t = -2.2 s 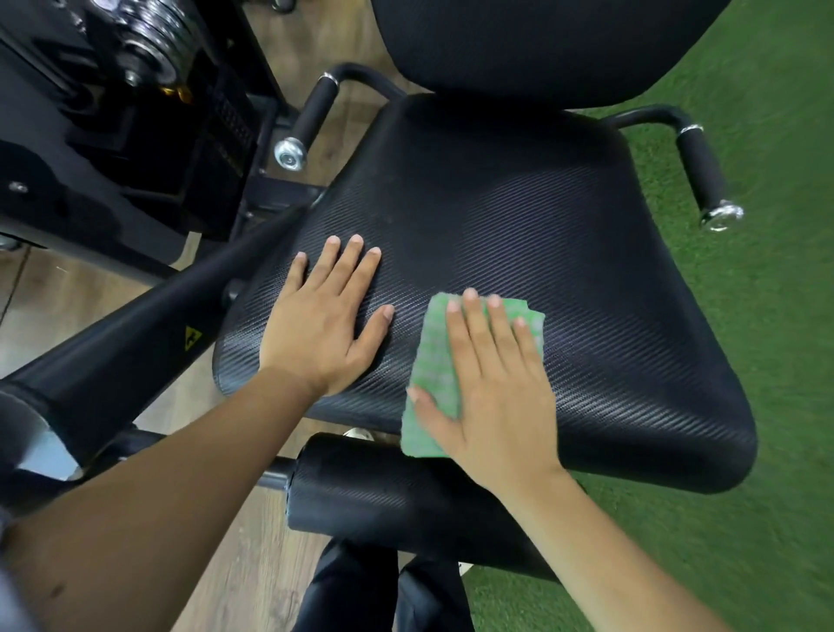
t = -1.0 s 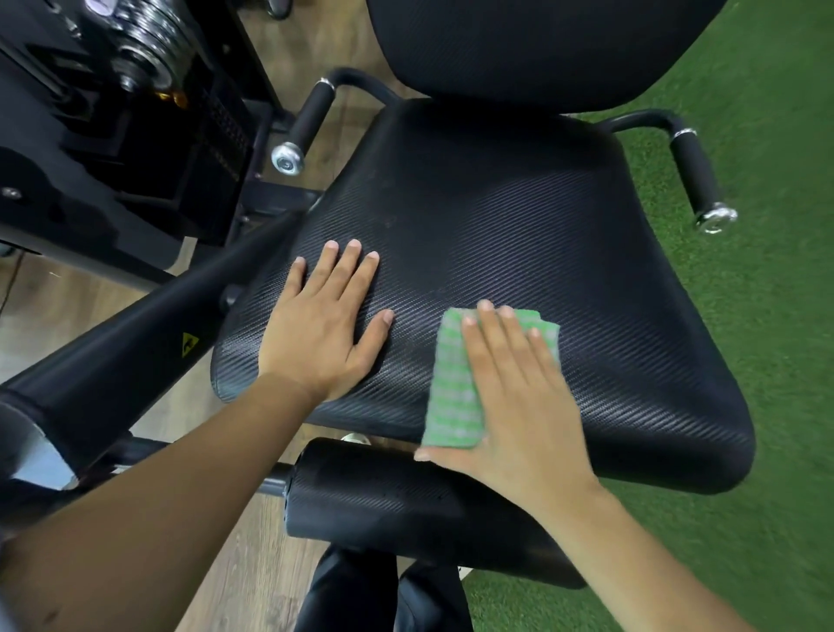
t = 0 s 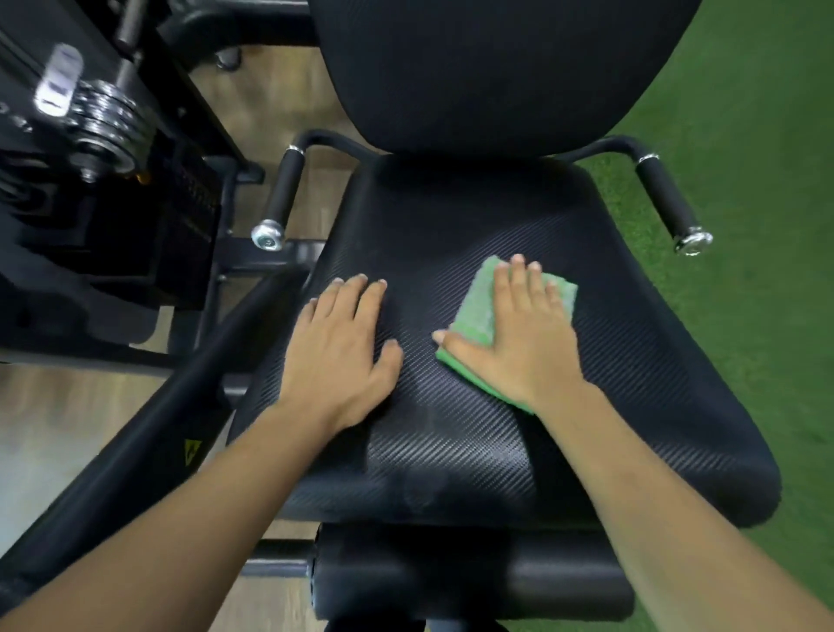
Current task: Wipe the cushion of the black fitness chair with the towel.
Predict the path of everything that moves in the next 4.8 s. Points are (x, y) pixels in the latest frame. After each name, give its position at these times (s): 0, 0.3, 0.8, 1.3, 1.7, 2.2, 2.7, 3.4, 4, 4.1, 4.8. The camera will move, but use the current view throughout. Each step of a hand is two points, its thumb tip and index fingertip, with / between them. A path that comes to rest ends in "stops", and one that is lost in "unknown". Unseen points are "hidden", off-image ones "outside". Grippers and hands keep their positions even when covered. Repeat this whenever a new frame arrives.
green checkered towel: (508, 328) (584, 352) (568, 321) (542, 267) (474, 228) (485, 213) (495, 217) (472, 263) (389, 206) (395, 216) (338, 288)
left hand: (393, 339)/(376, 286) (410, 298)/(409, 252) (410, 295)/(411, 250) (410, 293)/(410, 248) (410, 295)/(410, 254) (410, 299)/(408, 259) (409, 298)/(407, 258) (479, 235)/(469, 194) (427, 195)/(412, 162) (434, 211)/(433, 177) (376, 276)/(376, 235)
right hand: (441, 332)/(512, 262) (516, 326)/(605, 286) (504, 303)/(578, 255) (486, 254)/(548, 210) (421, 227)/(472, 189) (435, 205)/(490, 172) (446, 209)/(497, 182) (560, 238)/(594, 212) (550, 257)/(577, 229) (549, 258)/(576, 230) (505, 305)/(532, 261)

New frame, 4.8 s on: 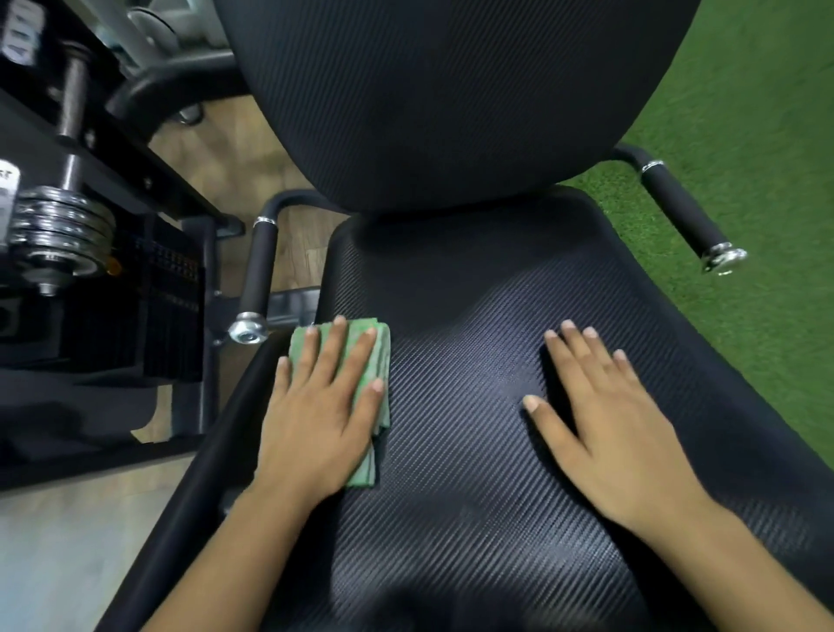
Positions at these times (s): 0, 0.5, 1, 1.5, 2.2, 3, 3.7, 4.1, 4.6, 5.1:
green checkered towel: (332, 399) (330, 425) (332, 447) (345, 529) (408, 605) (533, 574) (532, 578) (429, 599) (544, 566) (563, 494)
left hand: (373, 378)/(365, 323) (374, 403)/(367, 342) (386, 428)/(371, 356) (399, 503)/(377, 432) (475, 605)/(445, 521) outside/(578, 534) outside/(569, 535) outside/(453, 540) (616, 567)/(573, 476) (631, 496)/(579, 397)
right hand: (529, 396)/(550, 327) (505, 440)/(526, 364) (505, 445)/(525, 373) (524, 491)/(532, 408) (556, 528)/(553, 444) outside/(632, 503) outside/(661, 499) outside/(668, 498) (697, 592)/(692, 464) (682, 490)/(676, 407)

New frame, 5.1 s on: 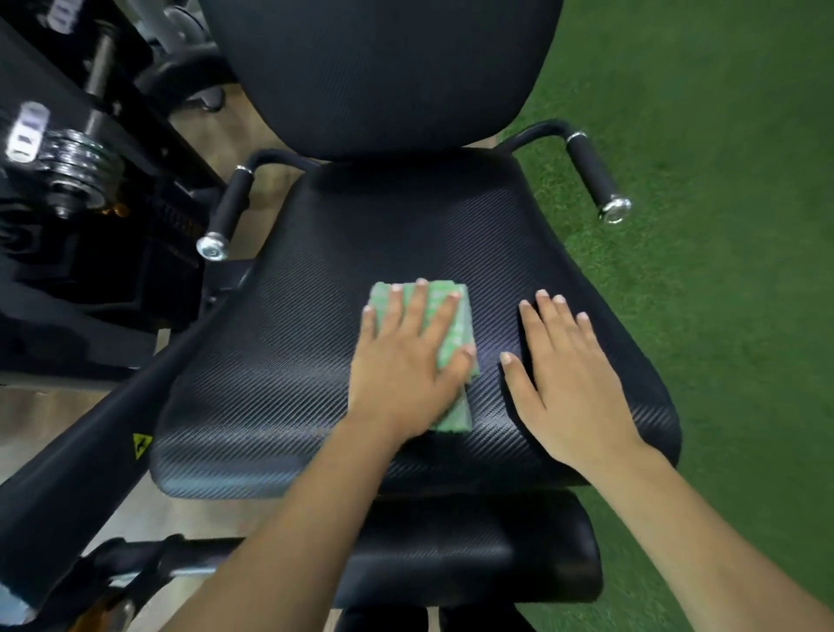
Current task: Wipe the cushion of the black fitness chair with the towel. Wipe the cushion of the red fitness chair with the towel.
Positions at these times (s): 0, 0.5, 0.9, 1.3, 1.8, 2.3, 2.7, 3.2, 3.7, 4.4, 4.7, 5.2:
green checkered towel: (420, 354) (464, 307) (501, 264) (502, 195) (413, 244) (357, 295) (374, 312) (331, 327) (332, 330) (184, 353) (49, 598) outside
left hand: (461, 348)/(448, 288) (500, 311)/(506, 258) (524, 272)/(547, 234) (530, 194)/(537, 177) (440, 243)/(447, 207) (381, 296)/(394, 251) (404, 312)/(415, 260) (297, 282)/(284, 274) (301, 287)/(284, 296) (121, 302)/(123, 329) outside unknown
right hand: (507, 351)/(528, 303) (542, 325)/(564, 284) (542, 321)/(562, 285) (540, 324)/(560, 285) (532, 306)/(555, 268) (498, 264)/(527, 229) (455, 289)/(485, 252) (376, 310)/(417, 304) (350, 302)/(387, 304) (206, 310)/(242, 308) (65, 537)/(114, 520) outside

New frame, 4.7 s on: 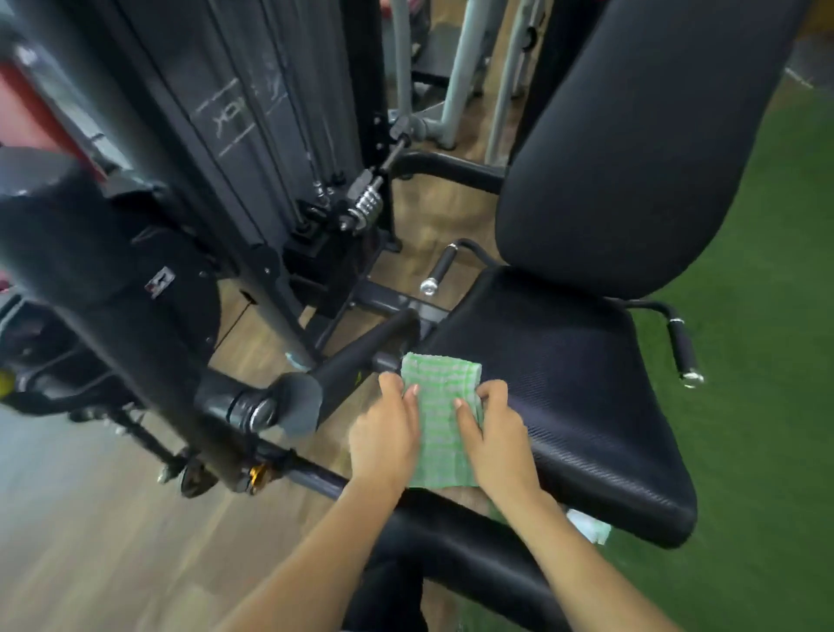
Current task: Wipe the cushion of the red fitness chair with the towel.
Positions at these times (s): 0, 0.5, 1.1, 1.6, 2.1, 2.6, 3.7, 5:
green checkered towel: (440, 420) outside outside outside outside outside outside (24, 242)
left hand: (412, 382)/(401, 396) outside outside outside outside outside outside (32, 241)/(51, 227)
right hand: (458, 400)/(473, 403) outside outside outside outside outside outside/(1, 230) (47, 253)/(75, 247)

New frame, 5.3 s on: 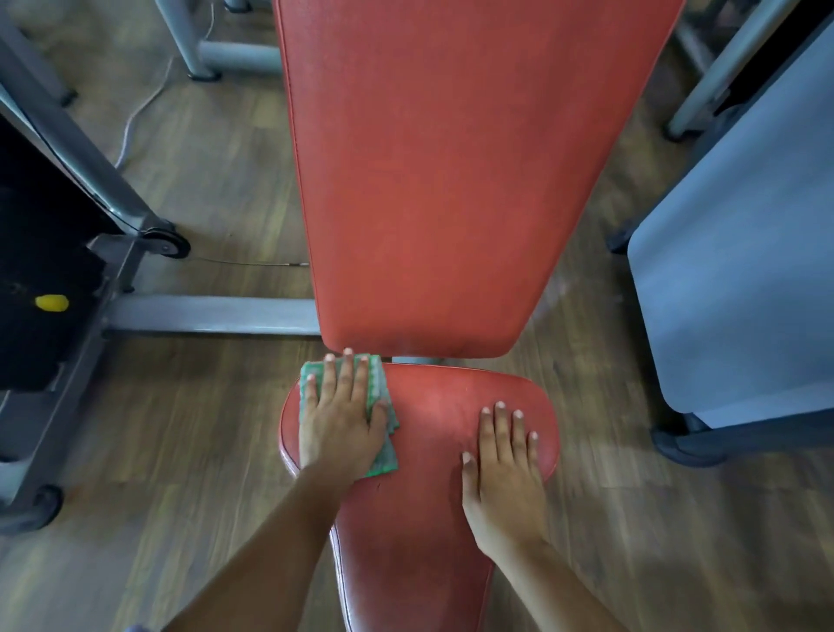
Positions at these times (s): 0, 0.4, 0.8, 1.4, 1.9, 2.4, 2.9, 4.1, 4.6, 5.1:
green checkered towel: (348, 417) (345, 411) (343, 414) (370, 423) (340, 445) (333, 412) (353, 406) (381, 407) (432, 416) (428, 426)
left hand: (375, 406)/(357, 372) (374, 400)/(364, 361) (371, 412)/(375, 356) (396, 430)/(411, 364) (370, 450)/(382, 384) (368, 413)/(369, 350) (390, 407)/(387, 347) (420, 408)/(420, 356) (463, 427)/(477, 378) (451, 444)/(482, 394)
right hand: (473, 457)/(487, 423) (460, 427)/(477, 389) (459, 431)/(476, 377) (458, 419)/(475, 377) (458, 420)/(475, 377) (458, 420)/(476, 378) (456, 421)/(475, 378) (459, 420)/(479, 379) (485, 433)/(512, 392) (489, 445)/(510, 390)

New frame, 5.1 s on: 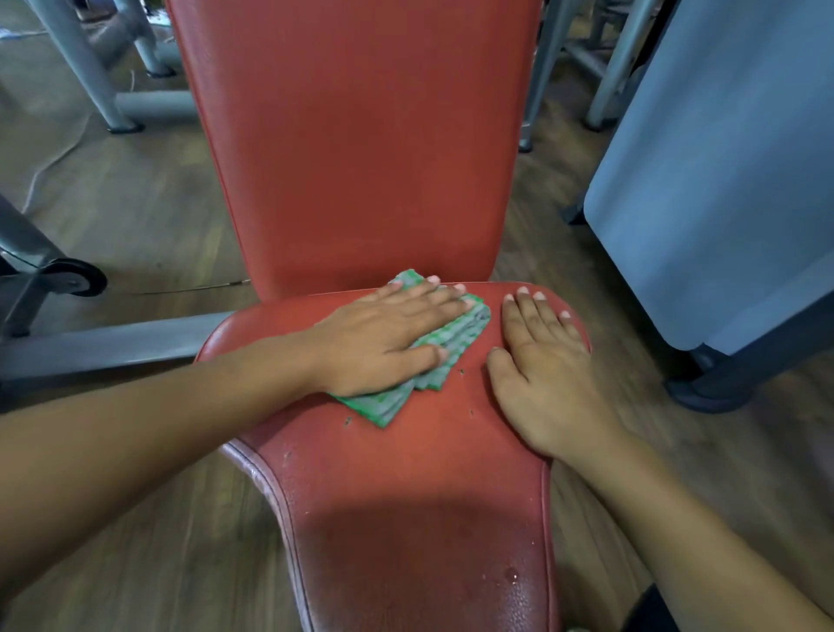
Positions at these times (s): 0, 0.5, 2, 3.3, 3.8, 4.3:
green checkered towel: (408, 343) (345, 357) (285, 449) (266, 368) (289, 349) (319, 379)
left hand: (443, 349)/(472, 293) (383, 356)/(409, 293) (304, 450)/(339, 392) (317, 348)/(310, 290) (333, 325)/(316, 274) (368, 368)/(365, 296)
right hand: (496, 343)/(506, 285) (498, 344)/(508, 287) (435, 380)/(439, 322) (434, 393)/(434, 318) (433, 390)/(436, 316) (468, 351)/(470, 301)

